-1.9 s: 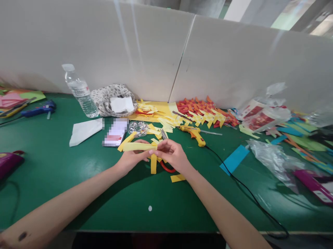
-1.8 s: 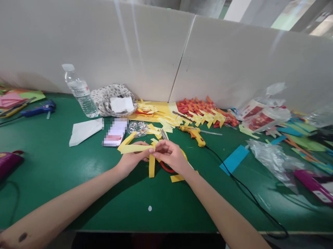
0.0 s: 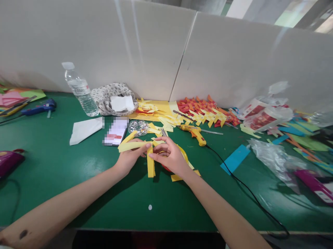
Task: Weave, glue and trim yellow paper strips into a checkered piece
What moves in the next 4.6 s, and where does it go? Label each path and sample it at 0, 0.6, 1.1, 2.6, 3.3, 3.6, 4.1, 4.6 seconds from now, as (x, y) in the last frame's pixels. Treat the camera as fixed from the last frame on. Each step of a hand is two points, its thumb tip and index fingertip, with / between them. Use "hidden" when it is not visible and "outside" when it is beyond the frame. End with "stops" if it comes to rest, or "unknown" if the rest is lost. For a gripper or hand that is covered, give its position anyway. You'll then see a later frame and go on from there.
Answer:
yellow paper strip weave: (147, 149) (153, 143) (153, 152) (145, 139) (147, 141) (150, 147) stops
pale yellow paper strip: hidden hidden hidden hidden hidden (178, 126) (177, 138) (176, 139)
left hand: (150, 144)/(147, 147) (145, 140)/(147, 143) (154, 149)/(153, 146) (142, 136)/(141, 137) (145, 138)/(143, 139) (150, 143)/(148, 144) (149, 145)/(147, 145) (149, 146)/(148, 146)
right hand: (151, 155)/(155, 142) (163, 140)/(163, 141) (157, 147)/(155, 146) (175, 133)/(176, 134) (168, 141)/(170, 138) (178, 131)/(178, 131) (184, 135)/(178, 138) (183, 135)/(178, 138)

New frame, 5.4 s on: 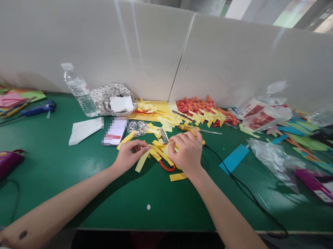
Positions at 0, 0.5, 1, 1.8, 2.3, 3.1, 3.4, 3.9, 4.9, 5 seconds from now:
pale yellow paper strip: (169, 143) (167, 139) (164, 146) (162, 144) (161, 143) (157, 147) (159, 159) (159, 167) stops
left hand: (150, 147)/(148, 148) (151, 149)/(150, 149) (151, 151)/(151, 150) (152, 151)/(152, 150) (150, 150)/(149, 151) (152, 149)/(149, 151) (154, 151)/(149, 153) (153, 150)/(149, 152) (153, 155)/(153, 155) (153, 154)/(152, 154)
right hand: (174, 142)/(169, 142) (170, 145)/(165, 146) (169, 151)/(163, 149) (165, 149)/(160, 146) (161, 147)/(161, 134) (165, 142)/(164, 129) (161, 144)/(160, 138) (160, 147)/(158, 146) (160, 147)/(162, 150) (160, 147)/(161, 150)

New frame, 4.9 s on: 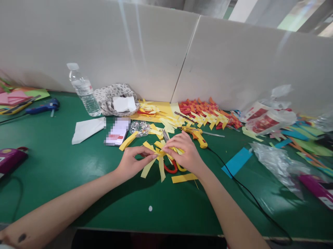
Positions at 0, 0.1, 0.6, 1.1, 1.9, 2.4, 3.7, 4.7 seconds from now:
yellow paper strip weave: (156, 156) (155, 156) (154, 156) (154, 155) (152, 156) (151, 158) (143, 143) (143, 144)
pale yellow paper strip: (162, 167) (160, 167) (156, 169) (157, 169) (152, 165) (152, 167) (145, 151) (145, 152)
left hand: (156, 156)/(156, 157) (156, 156)/(155, 156) (155, 155)/(154, 156) (155, 154)/(154, 154) (157, 153)/(152, 146) (156, 152)/(153, 152) (142, 137)/(139, 139) (143, 137)/(139, 140)
right hand: (163, 149)/(164, 152) (163, 148)/(164, 151) (161, 150)/(163, 152) (161, 149)/(163, 153) (160, 149)/(158, 151) (160, 148)/(159, 146) (171, 145)/(165, 147) (163, 134)/(162, 136)

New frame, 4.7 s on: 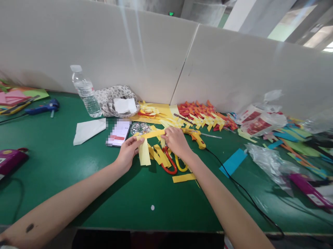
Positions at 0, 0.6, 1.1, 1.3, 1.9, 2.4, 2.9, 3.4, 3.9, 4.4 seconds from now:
yellow paper strip weave: (145, 145) (145, 145) (145, 146) (145, 146) (146, 148) (146, 148) (146, 148) (147, 149) stops
folded pale yellow paper strips: (165, 131) (161, 147) (160, 142) (162, 143) (163, 150) (164, 149) (164, 150) (168, 153) stops
left hand: (145, 138)/(141, 141) (145, 139)/(142, 141) (145, 139)/(142, 141) (146, 139)/(142, 142) (147, 140)/(142, 143) (147, 140)/(142, 142) (147, 140)/(142, 143) (149, 142)/(145, 144) (150, 144)/(145, 146) (150, 144)/(146, 146)
right hand: (163, 135)/(163, 137) (167, 138)/(169, 134) (169, 135)/(171, 135) (171, 134)/(173, 134) (171, 137)/(174, 131) (170, 138)/(173, 135) (170, 138)/(174, 135) (171, 137)/(173, 136) (170, 138)/(171, 139) (167, 139)/(170, 137)

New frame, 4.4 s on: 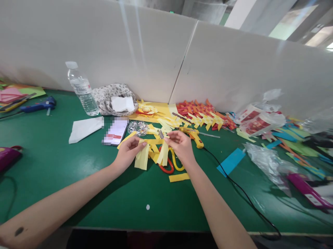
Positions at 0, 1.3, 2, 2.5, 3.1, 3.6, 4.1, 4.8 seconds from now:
yellow paper strip weave: (145, 149) (146, 152) (148, 154) (149, 157) (149, 157) (150, 158) (149, 159) (151, 163)
folded pale yellow paper strips: (163, 153) (161, 157) (160, 158) (153, 161) (152, 160) (155, 161) (155, 163) (157, 165)
left hand: (147, 143)/(143, 145) (148, 145)/(145, 146) (150, 146)/(146, 147) (150, 145)/(146, 147) (150, 147)/(146, 149) (152, 149)/(149, 148) (151, 146)/(151, 145) (152, 149)/(151, 150)
right hand: (164, 137)/(168, 135) (158, 144)/(161, 142) (156, 142)/(159, 139) (155, 143)/(157, 143) (156, 144)/(157, 145) (156, 145)/(159, 140) (155, 146)/(157, 140) (155, 148)/(154, 142)

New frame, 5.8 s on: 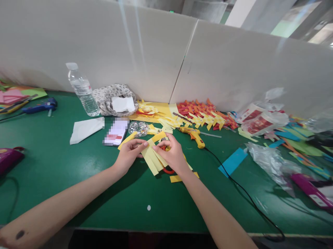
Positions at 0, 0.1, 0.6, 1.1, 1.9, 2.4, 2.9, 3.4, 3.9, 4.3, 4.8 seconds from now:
yellow paper strip weave: (155, 155) (155, 155) (157, 159) (159, 160) (159, 155) (158, 154) (158, 153) (159, 153) (158, 155) (159, 156) (159, 158)
left hand: (148, 143)/(147, 144) (148, 143)/(147, 144) (151, 146)/(150, 148) (154, 151)/(152, 153) (152, 148)/(150, 145) (151, 147)/(146, 143) (151, 147)/(147, 143) (150, 147)/(145, 144) (152, 147)/(146, 144) (152, 148)/(147, 146) (153, 151)/(151, 148)
right hand: (153, 145)/(160, 132) (153, 146)/(160, 132) (156, 143)/(162, 132) (155, 147)/(159, 135) (159, 141)/(165, 132) (152, 149)/(160, 133) stops

